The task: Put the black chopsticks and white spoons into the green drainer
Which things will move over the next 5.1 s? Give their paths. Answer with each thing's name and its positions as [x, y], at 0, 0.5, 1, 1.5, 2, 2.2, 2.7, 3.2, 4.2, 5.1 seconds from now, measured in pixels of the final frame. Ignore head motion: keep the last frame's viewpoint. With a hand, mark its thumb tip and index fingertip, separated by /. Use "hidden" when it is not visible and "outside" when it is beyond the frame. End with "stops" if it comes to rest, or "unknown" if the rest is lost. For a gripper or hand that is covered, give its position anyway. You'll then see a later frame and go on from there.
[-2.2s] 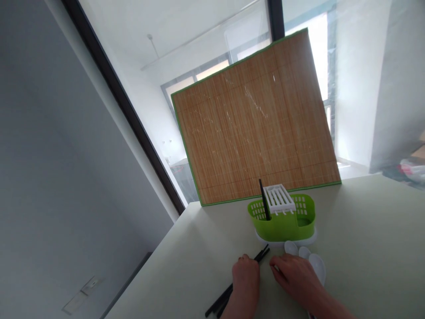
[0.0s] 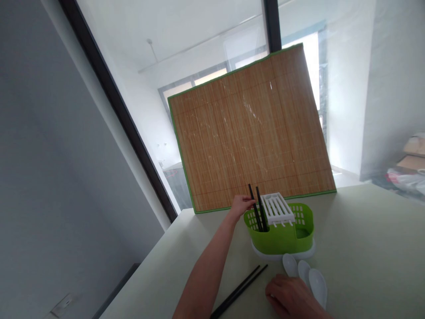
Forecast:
pair of black chopsticks: [239, 291] [239, 291] [239, 291] [241, 290] [243, 278] [258, 273] [262, 271] [263, 272] [254, 209] [258, 210]
left hand: [256, 201]/[255, 202] [262, 205]/[260, 209] [236, 234]/[238, 232] [229, 300]/[234, 288] [240, 291]/[243, 296] [257, 286]/[260, 285] [264, 273]/[264, 268] [264, 259]/[265, 255] [255, 201]/[253, 202] [259, 202]/[257, 203]
right hand: [274, 297]/[273, 301] [274, 298]/[272, 302] [274, 293]/[273, 299] [273, 305]/[270, 310] outside/[254, 301] [265, 306]/[263, 304] [267, 292]/[267, 295] [268, 295]/[272, 300] [275, 300]/[268, 302] [275, 301]/[268, 303]

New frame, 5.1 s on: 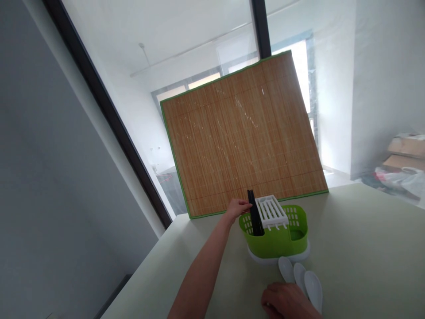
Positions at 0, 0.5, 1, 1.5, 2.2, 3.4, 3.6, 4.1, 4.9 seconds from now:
white spoon: [288, 275] [288, 275] [288, 275] [286, 286] [258, 253] [249, 219] stops
white spoon: [301, 281] [301, 281] [301, 281] [301, 281] [301, 281] [301, 281] [301, 281] [301, 281] [284, 292]
left hand: [254, 205]/[253, 206] [229, 230]/[228, 227] [254, 253]/[256, 250] [266, 264]/[271, 260] [245, 239]/[246, 237] [241, 211]/[241, 213] [243, 213]/[241, 211] [238, 243]/[237, 237] [258, 265]/[263, 254]
right hand: [272, 308]/[265, 310] [295, 257]/[295, 261] [288, 263]/[288, 267] [285, 255]/[284, 254] [288, 264]/[283, 256] [287, 255]/[285, 254] [289, 251]/[287, 252] [291, 266]/[297, 269] [286, 264]/[283, 260]

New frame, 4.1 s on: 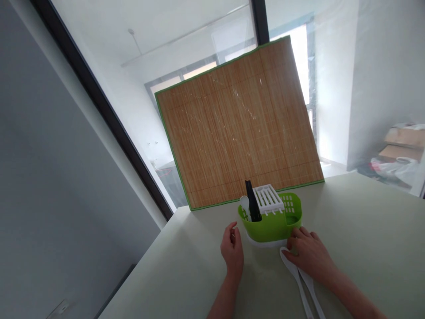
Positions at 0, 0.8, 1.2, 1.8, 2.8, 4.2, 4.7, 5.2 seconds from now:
white spoon: [296, 276] [278, 266] [279, 265] [247, 200] [246, 206] stops
white spoon: [310, 284] [310, 284] [310, 284] [310, 284] [310, 284] [302, 275] [278, 251] [275, 254]
left hand: [237, 231]/[235, 225] [255, 248]/[260, 239] [270, 251]/[273, 247] [238, 188]/[236, 189] [241, 199]/[237, 203] [266, 249]/[268, 251] [266, 246]/[268, 235] [266, 246]/[265, 253]
right hand: [286, 249]/[292, 252] [281, 247]/[278, 244] [283, 248]/[278, 245] [298, 237]/[292, 233] [293, 236]/[290, 236] [305, 267]/[309, 270] [281, 236]/[281, 238] [280, 250]/[273, 243]

